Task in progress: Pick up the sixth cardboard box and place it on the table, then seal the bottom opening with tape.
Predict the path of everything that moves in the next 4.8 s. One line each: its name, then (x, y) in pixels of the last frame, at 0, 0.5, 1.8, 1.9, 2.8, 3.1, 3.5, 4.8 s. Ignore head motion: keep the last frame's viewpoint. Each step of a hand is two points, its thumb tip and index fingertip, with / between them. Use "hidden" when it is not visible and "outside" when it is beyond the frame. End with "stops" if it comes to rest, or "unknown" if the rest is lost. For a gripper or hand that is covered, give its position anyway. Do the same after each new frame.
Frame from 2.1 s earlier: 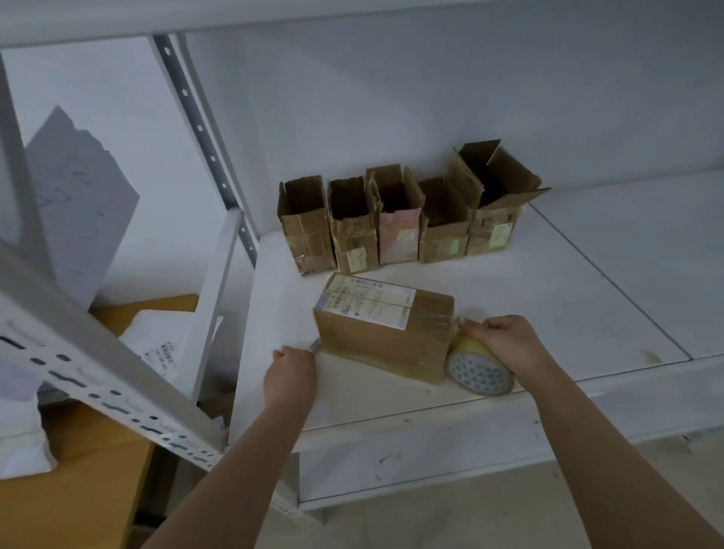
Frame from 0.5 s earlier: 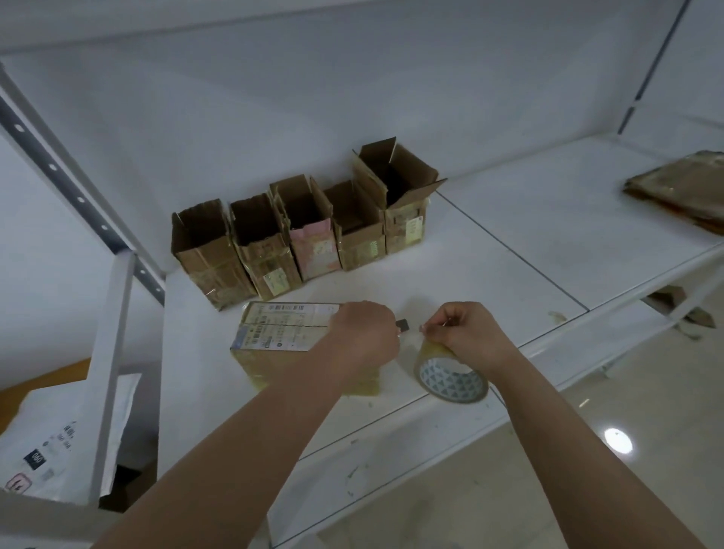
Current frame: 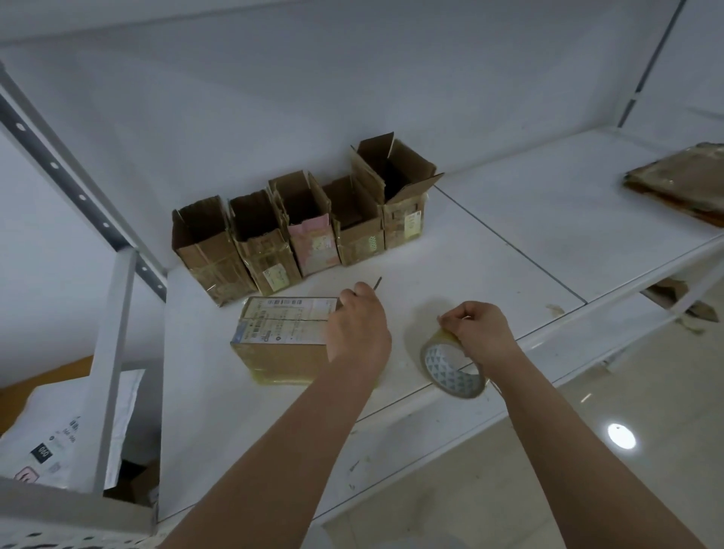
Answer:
small cardboard box with white shipping label: (299, 337) (333, 319) (326, 328) stops
roll of yellowish packing tape: (454, 364) (449, 361) (426, 355) (430, 360) (406, 386) (401, 388) (404, 386) (451, 401)
yellow utility knife: (374, 288) (361, 347) (256, 340) (259, 354) (256, 342) (256, 338) (364, 302) (403, 350)
left hand: (377, 319)/(360, 296) (349, 377)/(379, 343) (273, 327)/(278, 353) (276, 342)/(280, 372) (300, 366)/(310, 409) (275, 322)/(277, 352) (367, 304)/(367, 342) (396, 340)/(373, 369)
right hand: (437, 317)/(441, 326) (427, 312)/(431, 320) (377, 316)/(393, 312) (377, 318)/(396, 317) (365, 341)/(384, 346) (359, 340)/(378, 346) (409, 361)/(392, 350) (423, 352)/(429, 359)

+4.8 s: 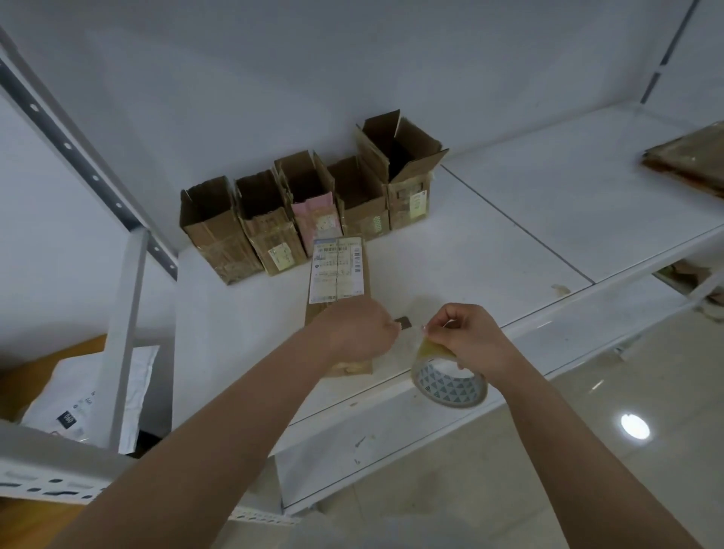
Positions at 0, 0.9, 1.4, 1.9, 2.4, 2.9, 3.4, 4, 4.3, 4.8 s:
small cardboard box with white shipping label: (338, 289) (345, 322) (347, 297) (313, 308) (327, 296) (307, 295) stops
roll of yellowish packing tape: (448, 375) (459, 374) (442, 350) (456, 348) (448, 330) (404, 333) (385, 308) (436, 330) (429, 342) (417, 346)
yellow utility knife: (400, 324) (374, 293) (361, 278) (394, 260) (339, 317) (347, 269) (264, 264) (231, 332) (256, 349) (306, 345)
left hand: (394, 314)/(371, 341) (369, 273)/(353, 282) (352, 307)/(347, 274) (413, 278)/(369, 259) (324, 342)/(361, 299) (395, 269)/(371, 288) (284, 246)/(282, 271) (248, 315)/(252, 342) (272, 335)/(279, 359) (303, 343)/(312, 368)
right hand: (422, 327)/(427, 334) (441, 324)/(445, 331) (430, 299)/(432, 308) (447, 296)/(449, 306) (426, 280)/(430, 289) (383, 275)/(383, 284) (362, 263)/(365, 242) (382, 297)/(402, 293) (377, 315)/(399, 311) (367, 319)/(387, 316)

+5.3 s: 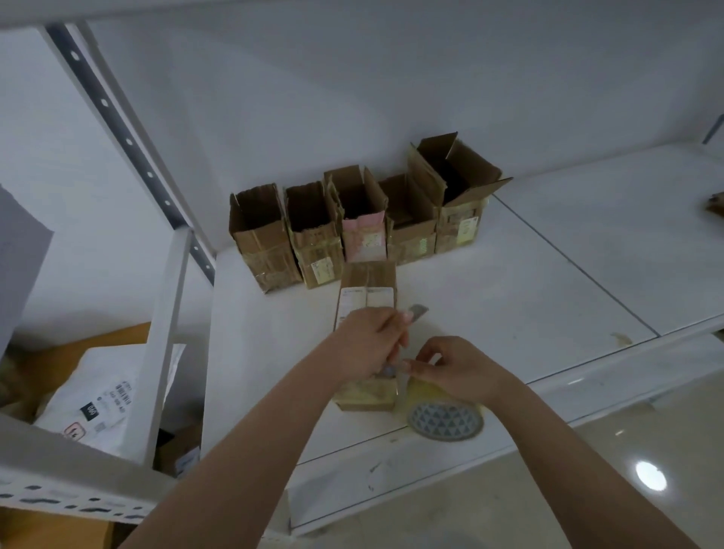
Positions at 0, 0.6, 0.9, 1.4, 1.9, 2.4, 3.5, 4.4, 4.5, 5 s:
small cardboard box with white shipping label: (365, 317) (365, 317) (365, 317) (365, 317) (365, 317) (365, 317) (365, 317) (370, 318) (370, 320) (377, 332)
roll of yellowish packing tape: (443, 410) (490, 431) (500, 427) (501, 442) (508, 431) (509, 385) (492, 332) (477, 361) stops
yellow utility knife: (413, 314) (407, 317) (432, 362) (433, 354) (416, 331) (430, 309) (279, 372) (252, 394) stops
left hand: (409, 305)/(403, 343) (403, 310)/(397, 349) (425, 351)/(404, 380) (430, 344)/(413, 370) (392, 353)/(387, 331) (476, 330)/(458, 333) (280, 388)/(272, 372) (362, 333)/(351, 320) (358, 330)/(351, 320) (369, 324)/(361, 288)
right hand: (393, 362)/(414, 367) (432, 388)/(447, 378) (454, 371)/(461, 378) (457, 376)/(464, 386) (475, 370)/(480, 379) (473, 318)/(479, 329) (468, 341)/(481, 333) (387, 329)/(391, 311) (387, 329)/(393, 308) (396, 319)/(403, 325)

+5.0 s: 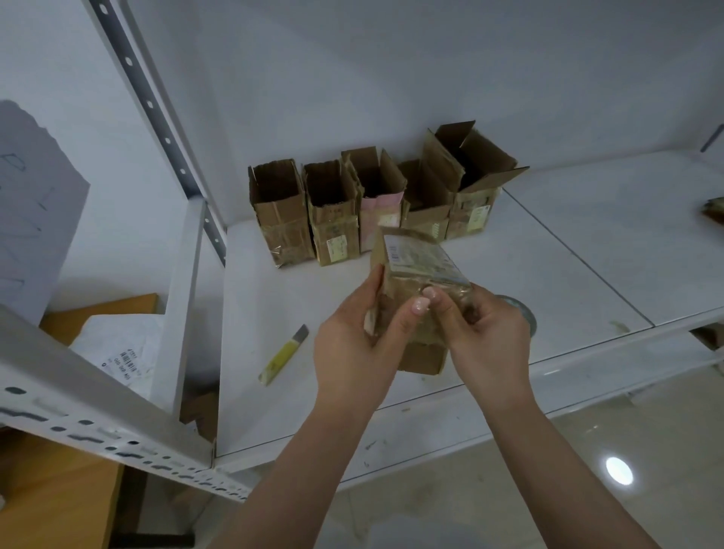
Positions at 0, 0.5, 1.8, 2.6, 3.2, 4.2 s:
small cardboard box with white shipping label: (416, 297) (423, 323) (437, 322) (418, 309) (432, 273) (425, 271)
left hand: (411, 287)/(397, 257) (406, 274)/(403, 256) (411, 277)/(414, 259) (296, 247)/(338, 259) (425, 265)/(383, 221) (419, 264)/(401, 248)
right hand: (434, 285)/(432, 295) (429, 287)/(460, 331) (467, 274)/(449, 255) (479, 280)/(469, 266) (432, 275)/(489, 224) (443, 266)/(462, 252)

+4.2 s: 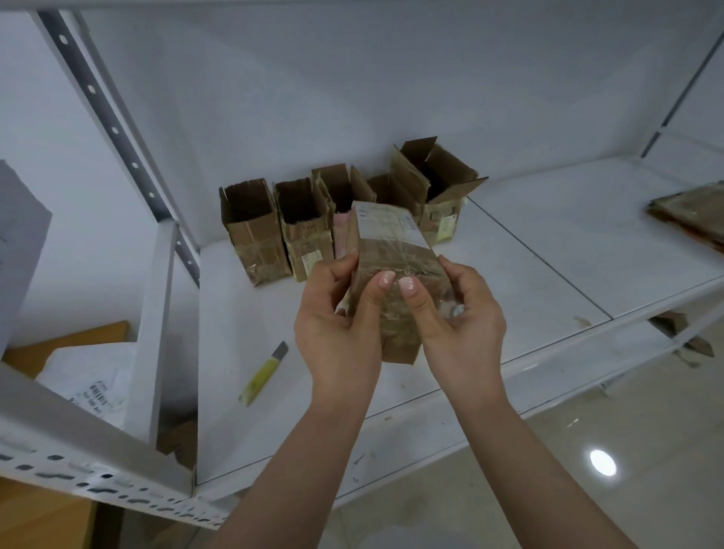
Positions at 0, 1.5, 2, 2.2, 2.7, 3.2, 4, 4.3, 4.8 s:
small cardboard box with white shipping label: (393, 281) (409, 307) (422, 313) (421, 311) (403, 306) (382, 312) (342, 299) (373, 286) (410, 258)
left hand: (386, 275)/(368, 260) (371, 259)/(379, 245) (375, 262)/(388, 246) (378, 256)/(387, 242) (368, 269)/(375, 246) (373, 297)/(378, 269) (268, 216)/(288, 236) (281, 249)/(283, 255) (390, 285)/(370, 310)
right hand: (408, 275)/(428, 261) (461, 248)/(425, 253) (470, 258)/(432, 236) (459, 252)/(425, 242) (428, 261)/(415, 238) (418, 286)/(399, 265) (407, 332)/(405, 302) (432, 311)/(447, 319) (455, 293)/(459, 298)

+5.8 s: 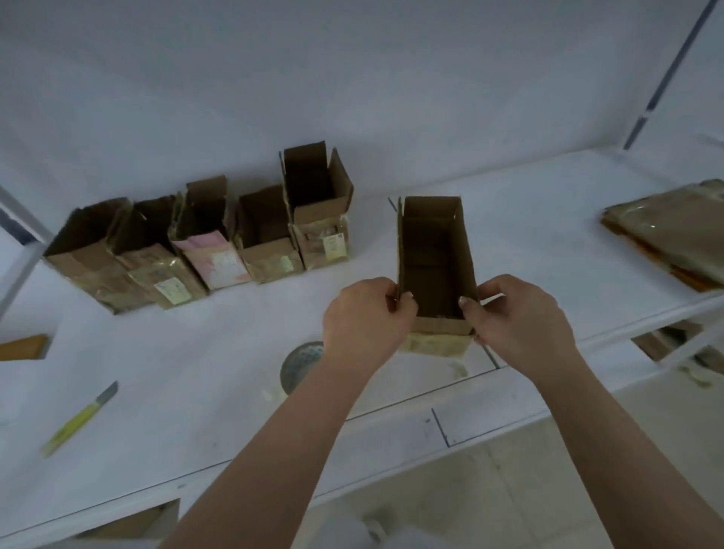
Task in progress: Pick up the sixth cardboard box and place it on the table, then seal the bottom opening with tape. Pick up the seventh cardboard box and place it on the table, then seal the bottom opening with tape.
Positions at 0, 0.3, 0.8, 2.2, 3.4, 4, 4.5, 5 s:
small cardboard box with white shipping label: (436, 274) (429, 250) (395, 206) (360, 203) stops
flattened brown cardboard box: (673, 226) (673, 226) (673, 226) (673, 226) (712, 236) (716, 228) outside (675, 245)
left hand: (403, 290)/(393, 312) (405, 261)/(395, 280) (323, 201)/(314, 174) (602, 234)/(597, 218) outside/(698, 203) outside/(673, 203) outside/(684, 118) (648, 208)/(577, 194)
right hand: (458, 295)/(470, 296) (460, 266)/(464, 266) (422, 206)/(423, 216) (637, 244)/(631, 229) outside outside outside outside

